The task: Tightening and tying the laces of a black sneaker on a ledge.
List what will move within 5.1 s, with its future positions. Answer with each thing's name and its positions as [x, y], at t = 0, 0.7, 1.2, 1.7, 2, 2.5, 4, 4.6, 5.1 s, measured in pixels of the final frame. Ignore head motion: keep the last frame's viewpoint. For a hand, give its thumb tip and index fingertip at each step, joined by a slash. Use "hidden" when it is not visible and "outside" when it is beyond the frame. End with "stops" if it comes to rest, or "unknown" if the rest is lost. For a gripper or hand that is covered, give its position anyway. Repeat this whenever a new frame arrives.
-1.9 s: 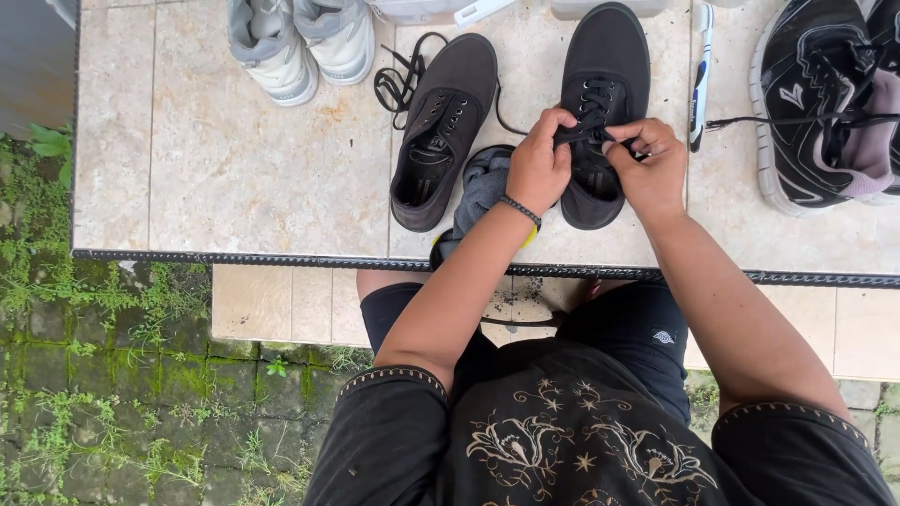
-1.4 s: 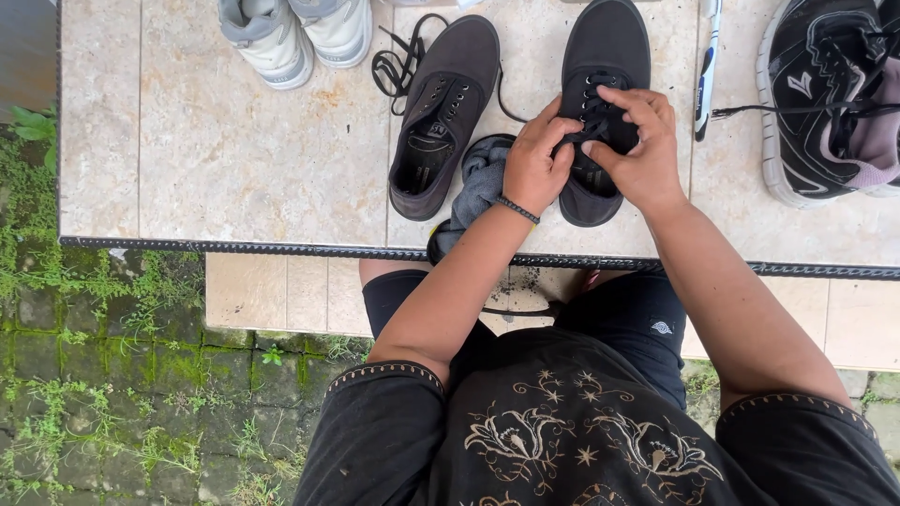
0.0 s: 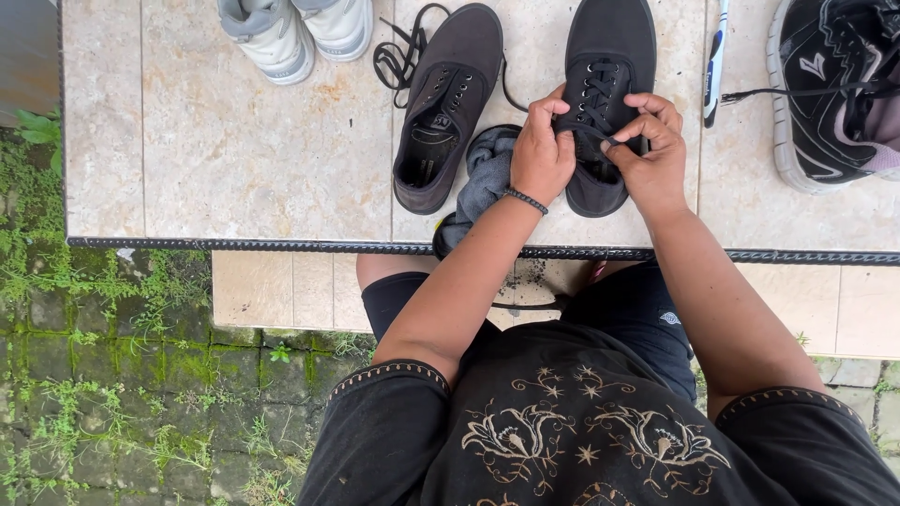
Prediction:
black shoelace: [593, 112] [596, 119] [589, 115] [585, 93] [591, 96] [600, 96] [598, 90] [603, 81] [597, 92]
left hand: [559, 137]/[564, 113] [563, 130]/[562, 107] [560, 133]/[564, 121] [525, 78]/[537, 62] [552, 122]/[560, 93] [564, 122]/[566, 126] [567, 125]/[565, 124] stops
right hand: [605, 142]/[616, 144] [598, 141]/[610, 135] [609, 140]/[625, 112] [606, 140]/[617, 123] [609, 134]/[613, 101] [641, 78]/[639, 76] [635, 70]/[636, 70] [650, 78]/[645, 75] [624, 98]/[627, 96]

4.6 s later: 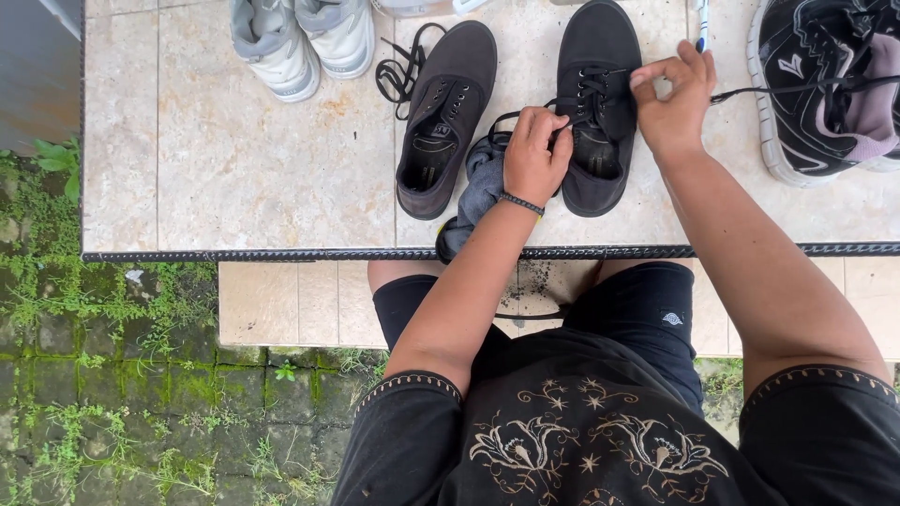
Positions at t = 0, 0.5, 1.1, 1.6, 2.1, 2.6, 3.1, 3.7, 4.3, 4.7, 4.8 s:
right hand: [641, 83]/[636, 79] [617, 102]/[620, 100] [610, 113]/[623, 96] [615, 118]/[628, 106] [617, 93]/[621, 82] [614, 100]/[616, 88] [603, 95]/[608, 85] [605, 94]/[605, 95] [611, 90]/[614, 87] [603, 94]/[611, 94] [619, 81]/[624, 84]

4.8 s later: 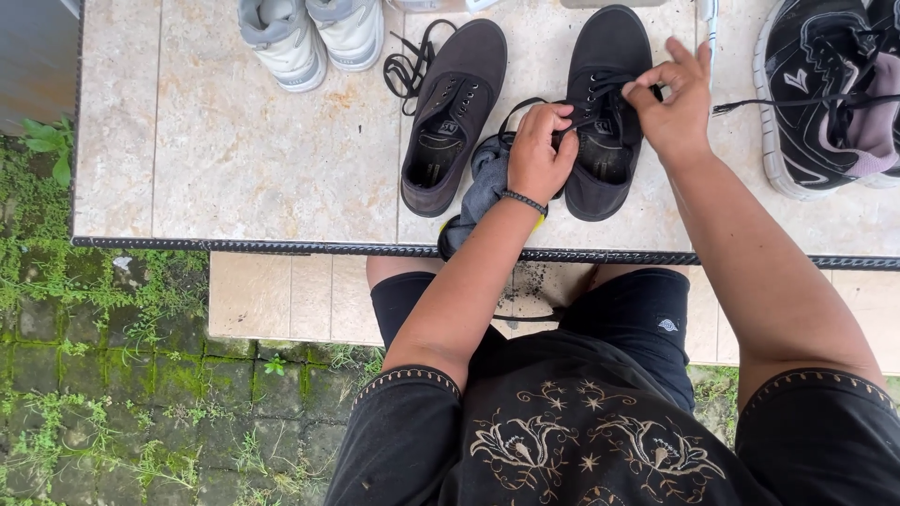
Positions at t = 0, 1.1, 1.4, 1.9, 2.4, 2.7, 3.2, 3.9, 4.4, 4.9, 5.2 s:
black shoelace: [603, 94] [606, 88] [634, 81] [612, 89] [614, 86] stops
right hand: [628, 86]/[634, 89] [618, 99]/[629, 97] [678, 63]/[675, 64] [625, 86]/[635, 85] [628, 88]/[643, 99] [626, 81]/[633, 79] [629, 85]/[637, 92] [650, 80]/[656, 75] [642, 87]/[635, 68] [632, 76]/[635, 62] [636, 88]/[645, 79]

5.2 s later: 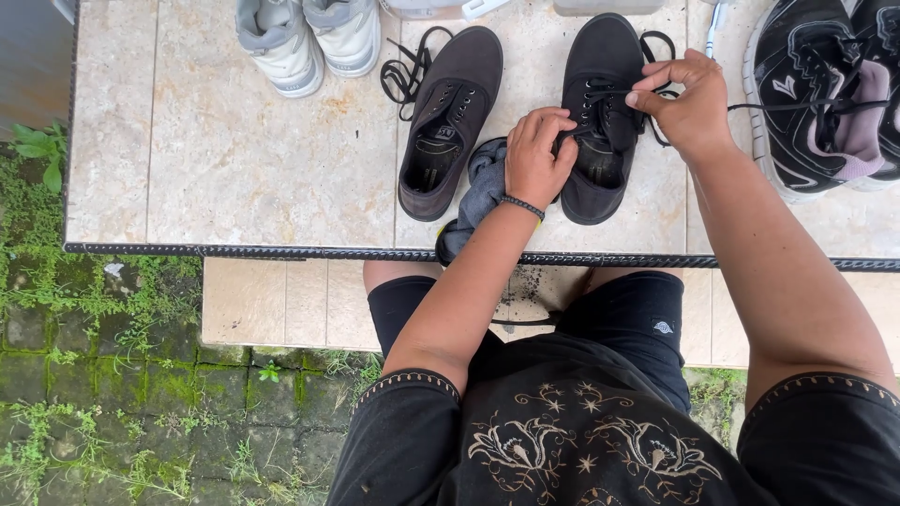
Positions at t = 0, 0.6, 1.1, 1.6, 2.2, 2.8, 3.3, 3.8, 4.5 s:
right hand: [629, 96]/[637, 87] [620, 123]/[618, 113] [617, 128]/[615, 119] [618, 129]/[614, 121] [624, 111]/[622, 105] [618, 128]/[614, 124] [616, 132]/[612, 129] [613, 123]/[611, 119] [630, 112]/[640, 96]

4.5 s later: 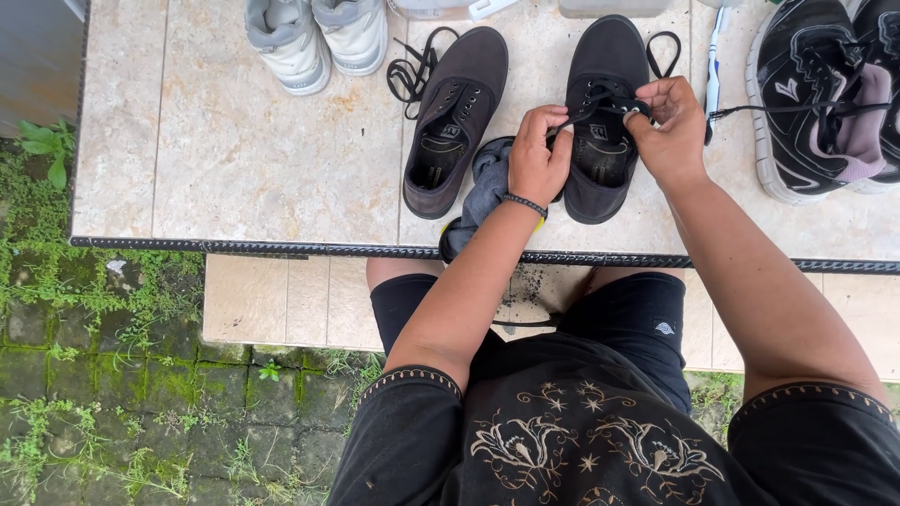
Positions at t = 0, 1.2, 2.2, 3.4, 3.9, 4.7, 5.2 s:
black shoelace: [606, 103] [604, 99] [597, 99] [605, 79] [591, 103] [629, 109] [633, 97]
right hand: [632, 113]/[642, 97] [610, 115]/[624, 96] [602, 100]/[601, 83] [631, 53]/[627, 48] [588, 90]/[593, 91] [636, 125]/[639, 125] [662, 86]/[669, 83]

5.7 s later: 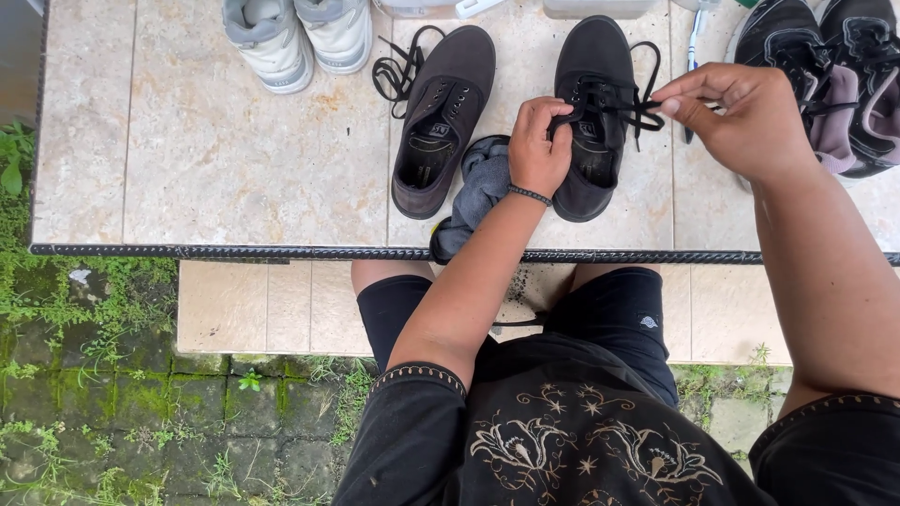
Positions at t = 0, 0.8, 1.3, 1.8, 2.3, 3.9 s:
black shoelace: [630, 108] [619, 79] [619, 72] [648, 95] [630, 111] hidden
right hand: [663, 102]/[658, 95] [681, 43]/[666, 29] [647, 23]/[640, 29] [672, 74]/[680, 39] [634, 62]/[630, 64] unknown

